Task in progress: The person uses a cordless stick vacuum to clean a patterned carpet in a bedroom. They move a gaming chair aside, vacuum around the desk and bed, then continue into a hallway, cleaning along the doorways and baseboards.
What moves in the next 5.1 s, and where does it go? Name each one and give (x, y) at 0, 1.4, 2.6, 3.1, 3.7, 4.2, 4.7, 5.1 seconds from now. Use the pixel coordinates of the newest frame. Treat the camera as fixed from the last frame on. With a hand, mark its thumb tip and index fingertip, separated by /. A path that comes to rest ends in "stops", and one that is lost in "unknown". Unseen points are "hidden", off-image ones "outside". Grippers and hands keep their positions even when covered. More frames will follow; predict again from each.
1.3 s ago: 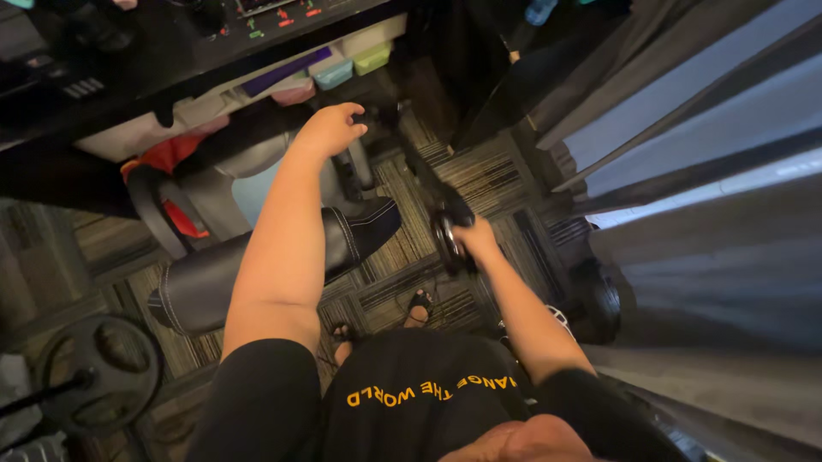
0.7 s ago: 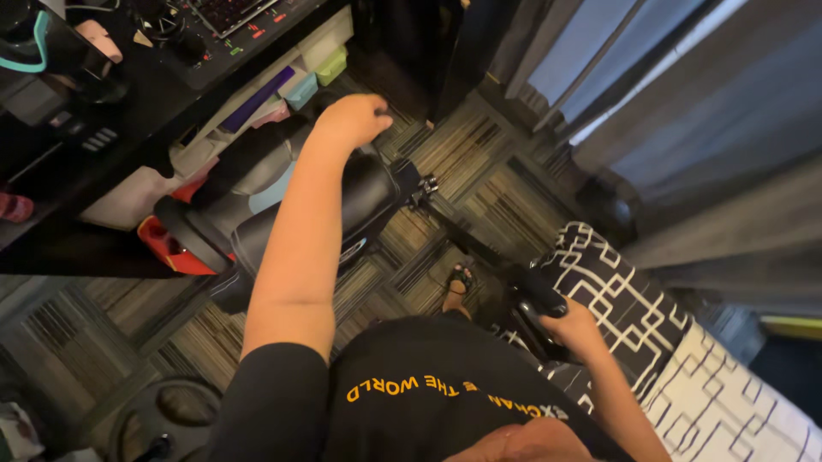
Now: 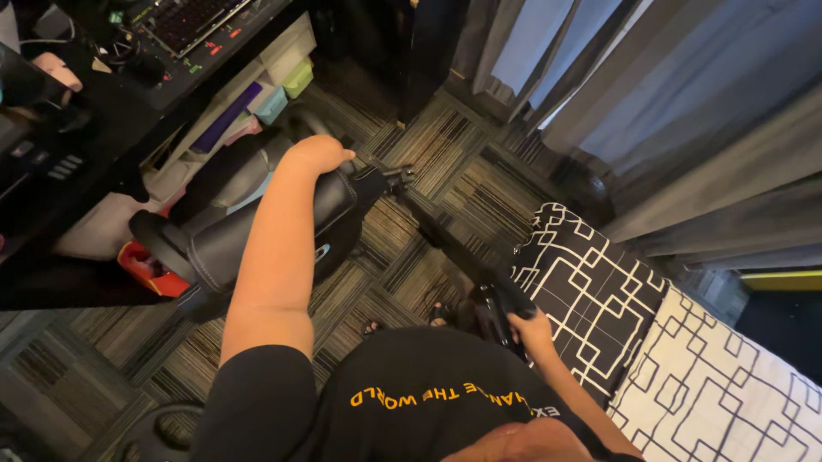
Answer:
black stick vacuum: (473, 269) (431, 204) (498, 235) (485, 260) (481, 224) (493, 171) (490, 156) (491, 164)
black and blue gaming chair: (263, 218) (265, 225) (299, 232) (313, 259) (310, 197) (316, 101) (332, 35) (352, 42)
left hand: (353, 154)/(335, 158) (311, 147)/(299, 152) (365, 217)/(358, 219) (349, 355)/(352, 281) (395, 240)/(391, 182) (385, 115)/(379, 65) (403, 33)/outside outside/(326, 5)
right hand: (508, 316)/(514, 318) (456, 245)/(457, 234) (545, 264)/(551, 262) (508, 299)/(512, 295) (500, 245)/(505, 241) (517, 193)/(523, 192) (517, 194)/(521, 195) (521, 206)/(526, 208)

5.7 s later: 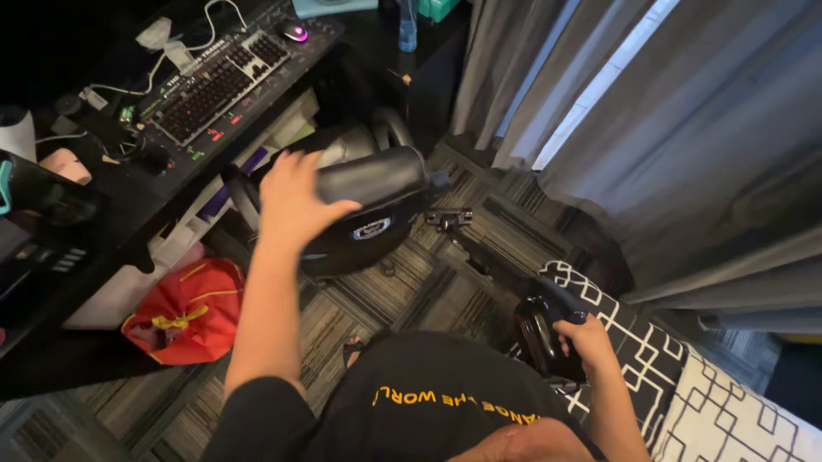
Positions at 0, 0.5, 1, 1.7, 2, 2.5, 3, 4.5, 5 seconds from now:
black stick vacuum: (519, 285) (520, 291) (518, 290) (500, 301) (479, 296) (472, 233) (490, 372) (485, 431) (484, 443)
black and blue gaming chair: (340, 199) (338, 190) (339, 155) (346, 146) (359, 138) (346, 178) stops
left hand: (351, 209)/(314, 157) (415, 169)/(401, 118) (402, 120)/(388, 74) (417, 95)/(397, 46) (437, 102)/(441, 75) (342, 317)/(331, 286) (397, 383)/(378, 357) (377, 445)/(367, 440) (367, 442)/(362, 437)
right hand: (555, 325)/(561, 327) (554, 335)/(560, 335) (561, 344)/(568, 342) (532, 366)/(539, 368) (487, 352)/(487, 356) (468, 251)/(474, 247) (516, 426)/(518, 413) outside outside

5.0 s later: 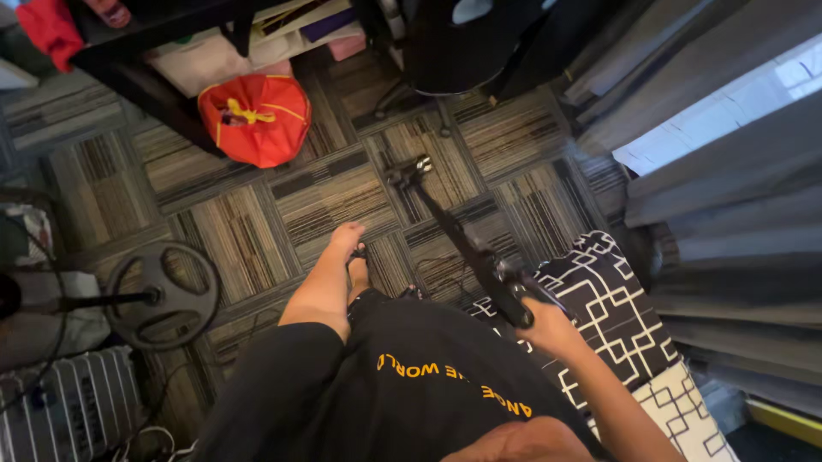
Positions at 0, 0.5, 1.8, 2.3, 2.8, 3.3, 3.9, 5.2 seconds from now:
black stick vacuum: (475, 254) (444, 230) (320, 85) (311, 83) (326, 101) (334, 93) (330, 99) (304, 74)
left hand: (370, 230)/(367, 228) (355, 244)/(349, 248) (352, 106)/(340, 87) (355, 111)/(359, 92) (373, 136)/(383, 121) (383, 121)/(378, 91) (365, 115)/(342, 104) (333, 100)/(315, 98)
right hand: (520, 335)/(524, 321) (474, 276)/(474, 263) (339, 123)/(338, 130) (338, 120)/(346, 123) (369, 144)/(367, 145) (377, 135)/(379, 141) (360, 136)/(365, 136) (323, 119)/(328, 112)

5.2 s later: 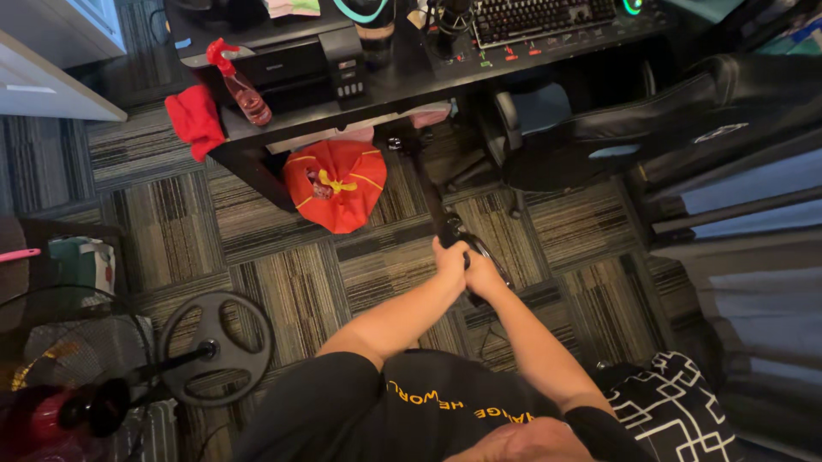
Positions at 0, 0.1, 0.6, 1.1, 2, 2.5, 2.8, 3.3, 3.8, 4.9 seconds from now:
black stick vacuum: (441, 216) (442, 221) (444, 224) (488, 309) (487, 321) (500, 349) (486, 311) (515, 361) (560, 414) (509, 369)
left hand: (466, 245)/(442, 233) (468, 248)/(447, 234) (476, 244)/(447, 230) (532, 347)/(498, 323) (530, 356)/(500, 337) (552, 386)/(512, 364) (530, 340)/(499, 323) (556, 394)/(516, 367) (610, 452)/(566, 418) (536, 404)/(508, 378)
right hand: (457, 266)/(459, 256) (460, 273)/(462, 261) (464, 270)/(465, 267) (514, 378)/(521, 360) (511, 382)/(517, 369) (538, 426)/(539, 417) (511, 370)/(513, 360) (541, 430)/(543, 420) outside (516, 456)/(523, 437)

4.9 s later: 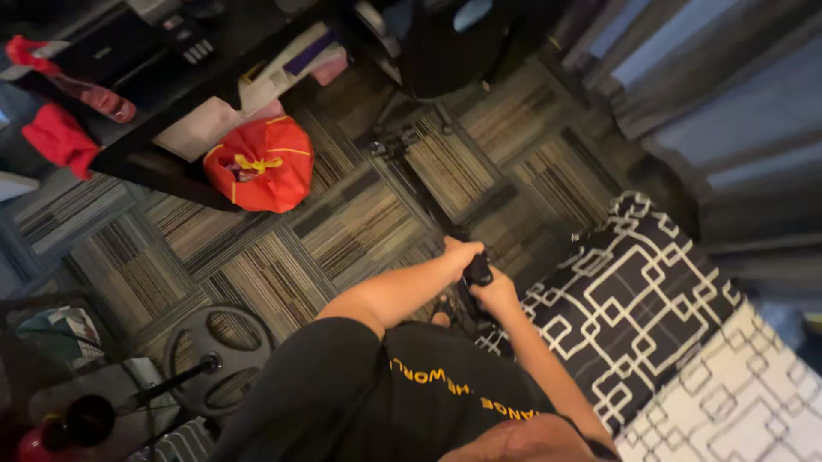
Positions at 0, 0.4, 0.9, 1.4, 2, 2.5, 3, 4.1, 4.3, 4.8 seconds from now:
black stick vacuum: (444, 228) (445, 246) (453, 264) (440, 238) (449, 219) (479, 259) (496, 265) (500, 192) (506, 179) (522, 157)
left hand: (480, 248)/(455, 242) (487, 269)/(462, 260) (495, 295)/(472, 284) (474, 261)/(457, 253) (482, 244)/(463, 235) (525, 287)/(497, 271) (538, 304)/(514, 282) (517, 225)/(510, 220) (521, 213)/(512, 209) (539, 191)/(526, 185)
right hand: (471, 290)/(474, 274) (472, 312)/(477, 296) (479, 337)/(492, 318) (457, 298)/(464, 283) (466, 282)/(471, 268) (505, 326)/(511, 318) (502, 327)/(509, 324) (505, 214)/(499, 206) (501, 203)/(494, 199) (516, 185)/(508, 186)

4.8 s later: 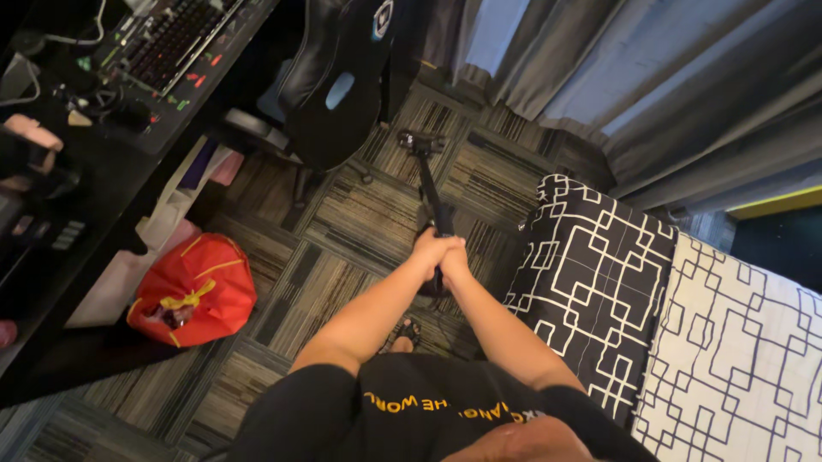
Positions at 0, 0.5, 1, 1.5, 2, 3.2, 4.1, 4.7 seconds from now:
black stick vacuum: (434, 212) (424, 195) (376, 166) (362, 148) (364, 139) (369, 128) (405, 207) (445, 253)
left hand: (462, 241)/(449, 236) (452, 238)/(446, 231) (393, 207)/(386, 187) (374, 189)/(367, 167) (375, 176)/(375, 165) (379, 168)/(378, 159) (446, 240)/(442, 241) (472, 283)/(466, 287)
right hand: (443, 236)/(436, 238) (433, 226)/(429, 222) (390, 188)/(385, 183) (367, 183)/(367, 176) (369, 172)/(367, 169) (369, 159)/(375, 161) (403, 250)/(411, 253) (427, 294)/(440, 290)

